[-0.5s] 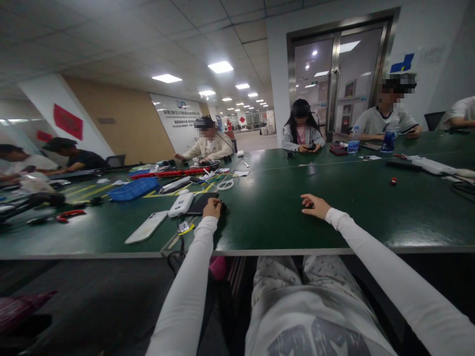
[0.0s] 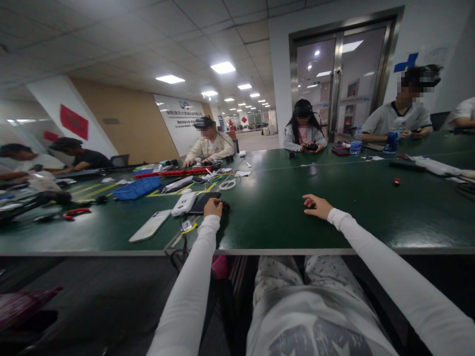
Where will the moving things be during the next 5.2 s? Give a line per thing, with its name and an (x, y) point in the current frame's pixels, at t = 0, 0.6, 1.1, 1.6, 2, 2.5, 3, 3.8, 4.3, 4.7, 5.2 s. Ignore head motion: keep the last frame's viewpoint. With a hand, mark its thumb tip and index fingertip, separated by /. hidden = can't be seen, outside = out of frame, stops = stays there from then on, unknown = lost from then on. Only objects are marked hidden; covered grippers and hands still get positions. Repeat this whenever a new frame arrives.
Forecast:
small black tape measure: (224, 205) (225, 206) (226, 205) (226, 205) (226, 205) (239, 206) (289, 202) (305, 202) stops
left hand: (221, 203)/(219, 201) (224, 205)/(222, 203) (224, 204)/(222, 203) (224, 204)/(222, 203) (225, 205)/(222, 204) (239, 205)/(238, 203) (292, 204)/(292, 200) (303, 204)/(303, 200) (301, 200)/(301, 198) (289, 189)/(287, 186) (293, 191)/(292, 188)

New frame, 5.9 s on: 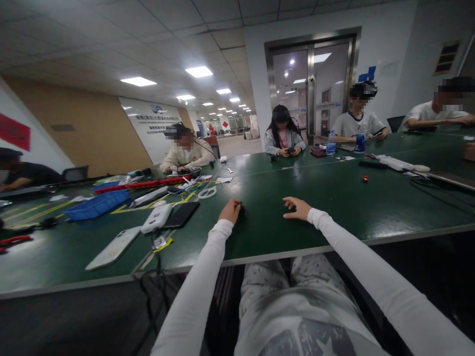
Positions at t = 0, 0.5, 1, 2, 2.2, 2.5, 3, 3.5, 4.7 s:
small black tape measure: (240, 208) (204, 216) (204, 217) (206, 217) (214, 217) (253, 211) (288, 208) stops
left hand: (239, 206)/(239, 203) (203, 214)/(201, 212) (202, 216)/(200, 214) (205, 217)/(204, 215) (215, 215)/(215, 214) (255, 211)/(255, 208) (285, 210)/(286, 205) stops

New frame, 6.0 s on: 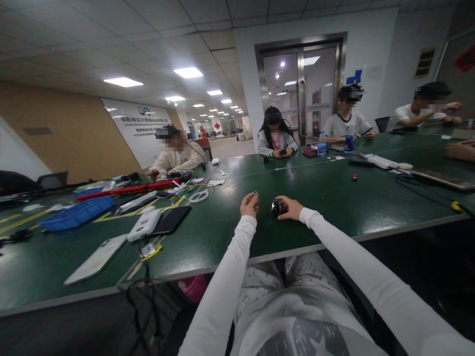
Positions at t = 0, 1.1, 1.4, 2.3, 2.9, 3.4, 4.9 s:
small black tape measure: (278, 208) (246, 206) (206, 216) (197, 220) (198, 220) (200, 220) (280, 207)
left hand: (257, 197)/(254, 194) (245, 209)/(244, 203) (205, 217)/(204, 212) (197, 218)/(196, 215) (199, 219)/(197, 216) (201, 219)/(201, 216) (277, 210)/(279, 205)

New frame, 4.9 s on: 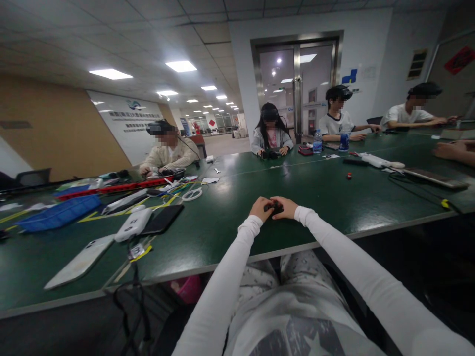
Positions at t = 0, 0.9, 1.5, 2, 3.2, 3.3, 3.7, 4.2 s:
small black tape measure: (275, 206) (276, 202) (277, 204) (276, 203) (276, 204) (276, 205) (275, 206) (261, 204)
left hand: (272, 209)/(274, 204) (272, 207)/(272, 201) (272, 207)/(274, 201) (272, 207)/(273, 201) (268, 201)/(267, 196) (264, 198)/(262, 193) (264, 199)/(263, 194) (261, 205)/(262, 201)

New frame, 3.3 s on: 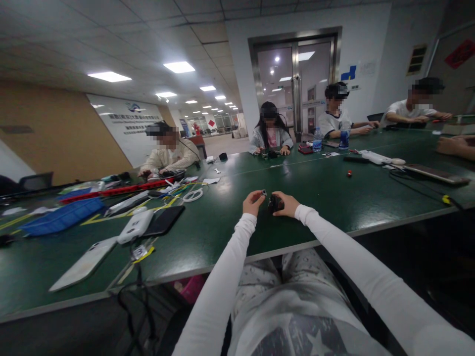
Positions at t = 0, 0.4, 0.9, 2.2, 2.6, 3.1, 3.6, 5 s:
small black tape measure: (276, 204) (276, 205) (262, 203) (204, 217) (205, 216) (209, 216) (263, 206) (277, 206)
left hand: (264, 197)/(262, 193) (265, 198)/(263, 194) (261, 204)/(262, 200) (202, 215)/(200, 213) (203, 216)/(202, 213) (209, 216)/(208, 213) (265, 207)/(265, 204) (270, 206)/(270, 202)

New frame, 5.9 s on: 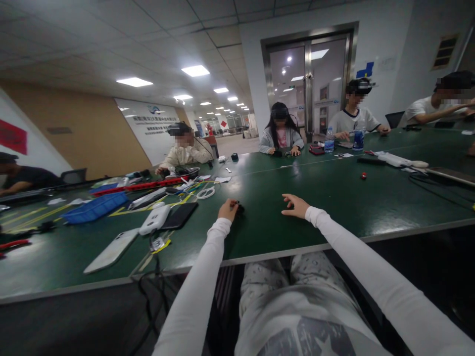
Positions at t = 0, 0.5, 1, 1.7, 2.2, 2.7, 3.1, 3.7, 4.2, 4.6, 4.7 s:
small black tape measure: (239, 208) (205, 218) (205, 218) (205, 218) (206, 217) (207, 217) (211, 217) (270, 205) (286, 204) stops
left hand: (236, 206)/(237, 202) (204, 216)/(202, 214) (203, 215)/(202, 214) (203, 216)/(201, 214) (205, 217)/(204, 214) (205, 217)/(205, 215) (211, 217)/(212, 213) (271, 207)/(273, 203) (284, 208)/(285, 202) stops

